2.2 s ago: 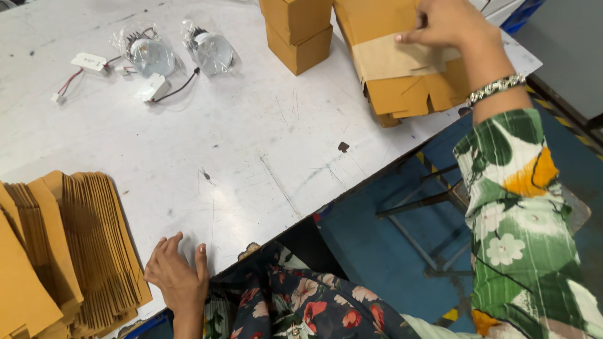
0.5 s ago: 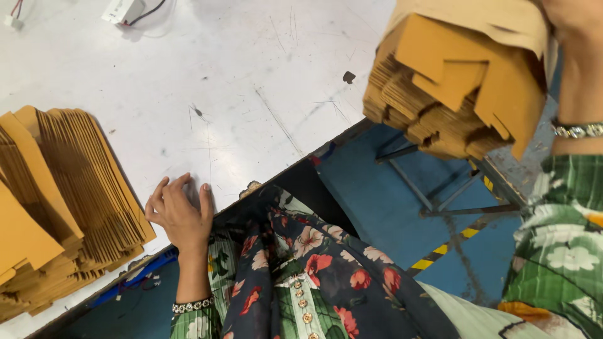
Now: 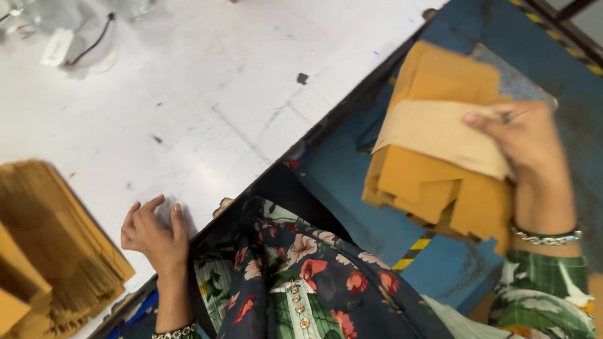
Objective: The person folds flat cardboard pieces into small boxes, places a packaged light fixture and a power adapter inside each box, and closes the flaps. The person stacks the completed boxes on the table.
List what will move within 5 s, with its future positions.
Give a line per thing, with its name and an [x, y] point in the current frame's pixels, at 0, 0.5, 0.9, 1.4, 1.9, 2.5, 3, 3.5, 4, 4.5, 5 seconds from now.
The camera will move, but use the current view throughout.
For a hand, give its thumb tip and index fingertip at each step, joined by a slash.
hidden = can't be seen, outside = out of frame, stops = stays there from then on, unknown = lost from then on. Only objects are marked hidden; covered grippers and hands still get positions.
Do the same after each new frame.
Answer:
banded bundle of flat cardboard: [443, 146] [387, 139] [369, 110] [408, 70] outside stops
loose stack of flat cardboard: [52, 250] [52, 250] [52, 250] [52, 250] [52, 250] [52, 250] [52, 250] outside outside outside outside
brown folding cardboard box: [9, 309] [9, 309] [9, 309] [9, 309] [9, 309] [9, 309] [9, 309] outside outside outside outside
left hand: [179, 204]/[163, 199] [278, 146]/[262, 123] [287, 155]/[271, 130] [283, 184]/[266, 159] [286, 175]/[271, 149] [191, 276]/[179, 254] outside outside outside outside outside
right hand: [466, 119]/[469, 116] [401, 104]/[400, 110] [383, 57]/[386, 65] [354, 65]/[365, 62] [338, 112]/[350, 93] unknown

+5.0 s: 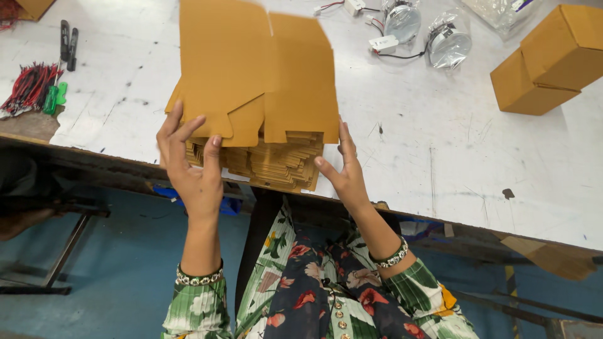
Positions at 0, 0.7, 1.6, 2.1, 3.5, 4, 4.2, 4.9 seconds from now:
brown folding cardboard box: [257, 75] [423, 134] [425, 153] [420, 142] [421, 138] [396, 139] [414, 113] [398, 134]
left hand: [219, 136]/[205, 123] [349, 125]/[358, 109] [378, 171]/[370, 140] [369, 170]/[364, 133] [377, 165]/[373, 151] [363, 170]/[362, 152] [354, 169]/[350, 131] [383, 170]/[388, 131]
right hand: [321, 158]/[338, 123] [420, 198]/[420, 187] [430, 143]/[448, 124] [411, 168]/[452, 90] [389, 174]/[418, 115] [392, 183]/[415, 118] [410, 171]/[473, 95] [393, 191]/[461, 129]

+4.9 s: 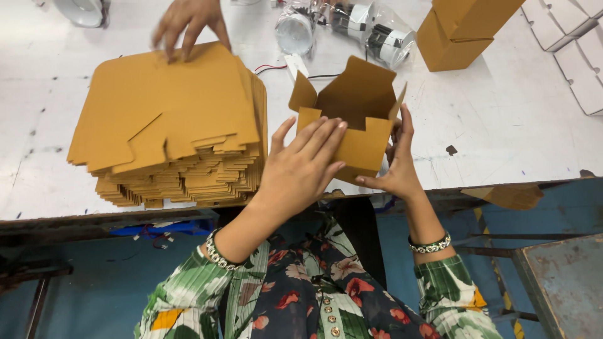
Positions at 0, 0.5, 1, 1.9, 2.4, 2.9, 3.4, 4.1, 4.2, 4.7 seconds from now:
brown folding cardboard box: [349, 122] [353, 142] [343, 145] [351, 158] [353, 162] [347, 153] [351, 150] [342, 145] stops
left hand: [340, 163]/[337, 124] [357, 183]/[361, 154] [361, 175]/[370, 160] [331, 169]/[304, 127] [320, 168]/[303, 127] [333, 175]/[335, 146] [336, 153]/[326, 110] [334, 130]/[319, 112] [334, 137]/[319, 111] [320, 146]/[329, 141]
right hand: [355, 179]/[404, 107] [362, 187]/[401, 121] [365, 191]/[382, 133] [380, 198]/[379, 157] [369, 188]/[378, 152] [358, 171]/[362, 148] [359, 170]/[366, 145] [352, 151]/[373, 126] [352, 148]/[371, 125] [359, 150]/[369, 124]

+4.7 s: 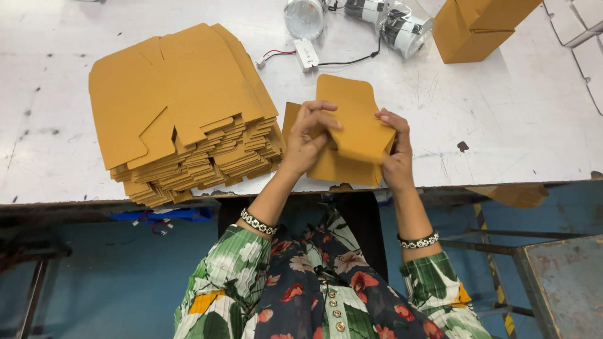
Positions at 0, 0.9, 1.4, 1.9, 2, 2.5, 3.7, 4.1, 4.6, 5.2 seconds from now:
brown folding cardboard box: [349, 135] [344, 132] [344, 132] [347, 137] [347, 135] [349, 139] [337, 92] [350, 104] [339, 107] [337, 114]
left hand: [328, 138]/[339, 134] [339, 147]/[340, 102] [337, 145]/[337, 103] [332, 120]/[335, 100] [329, 117]/[334, 99] [323, 146]/[313, 102] [314, 148]/[302, 123] [326, 168]/[303, 134] [345, 168]/[290, 122] [332, 165]/[305, 135]
right hand: [369, 145]/[381, 118] [352, 143]/[369, 110] [349, 143]/[366, 113] [384, 118]/[383, 99] [430, 108]/[394, 100] [392, 143]/[394, 108] [433, 170]/[428, 155] [354, 129]/[370, 98] [337, 143]/[337, 125] [316, 157]/[310, 144]

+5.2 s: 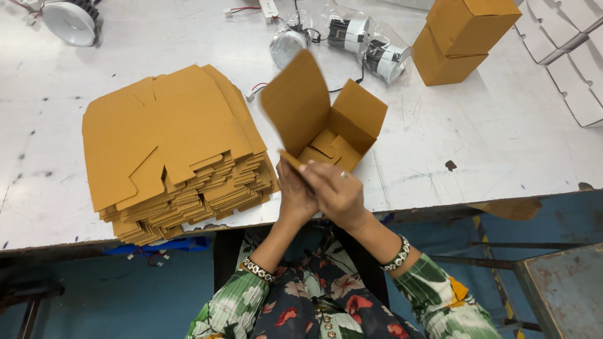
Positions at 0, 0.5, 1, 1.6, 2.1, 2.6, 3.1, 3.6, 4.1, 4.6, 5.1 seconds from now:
brown folding cardboard box: [327, 137] [328, 143] [334, 143] [313, 139] [312, 143] [310, 148] [312, 143] [318, 139] [323, 141] [327, 149] [328, 137]
plastic-wrapped light fixture: [386, 59] [386, 59] [382, 67] [417, 109] [438, 148] [330, 155] [304, 157] [330, 175] stops
white power adapter with wires: hidden hidden hidden hidden [381, 124] [379, 131] [376, 137] [374, 142] [427, 106] [428, 140] [317, 159]
left hand: [326, 184]/[298, 157] [336, 197]/[286, 151] [337, 199]/[288, 146] [323, 195]/[269, 144] [320, 197]/[267, 146] [322, 198]/[271, 149] [322, 197]/[269, 150] [322, 195]/[271, 146] [324, 199]/[278, 145] [326, 211]/[276, 156] [331, 185]/[309, 141]
right hand: [308, 179]/[302, 167] [391, 75]/[407, 56] [376, 88]/[389, 60] [427, 91]/[417, 83] [466, 123]/[437, 110] [329, 144]/[350, 109] [298, 156]/[322, 123] [372, 136]/[384, 117] [407, 111]/[438, 90] [424, 134]/[430, 120] [328, 165]/[325, 136]

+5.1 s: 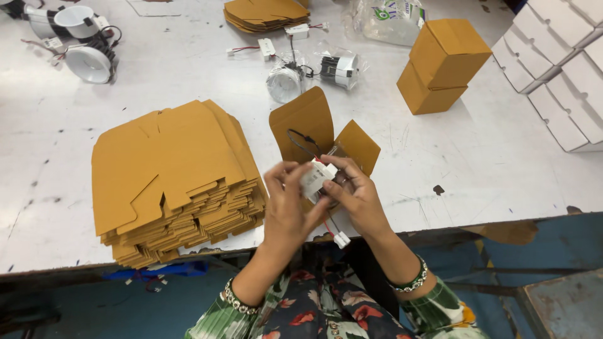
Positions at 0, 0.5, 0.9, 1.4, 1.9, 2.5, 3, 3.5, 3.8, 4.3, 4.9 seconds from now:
brown folding cardboard box: [325, 160] [330, 178] [317, 177] stops
plastic-wrapped light fixture: [336, 174] [336, 174] [323, 195] [329, 187] [330, 186] [343, 171] [343, 171] [338, 173] [338, 169] [330, 171] [329, 179]
white power adapter with wires: [317, 178] [322, 154] [312, 165] [299, 174] [303, 181] [291, 179] [314, 159] [324, 168] [324, 164] [299, 172] [304, 180]
left hand: [330, 201]/[309, 163] [335, 166]/[316, 134] [317, 176]/[302, 159] [307, 182]/[291, 168] [310, 188]/[297, 173] [302, 190]/[289, 168] [317, 171]/[310, 146] [333, 178]/[318, 152] [323, 169]/[312, 153] [304, 169]/[294, 155] [306, 175]/[296, 164]
right hand: [326, 184]/[323, 159] [363, 179]/[365, 151] [325, 212]/[331, 175] [329, 192]/[343, 148] [323, 196]/[333, 154] [354, 163]/[358, 150] [372, 161]/[348, 155] [365, 159]/[347, 153] [366, 156]/[354, 150] [351, 149]/[347, 148] [342, 151]/[344, 154]

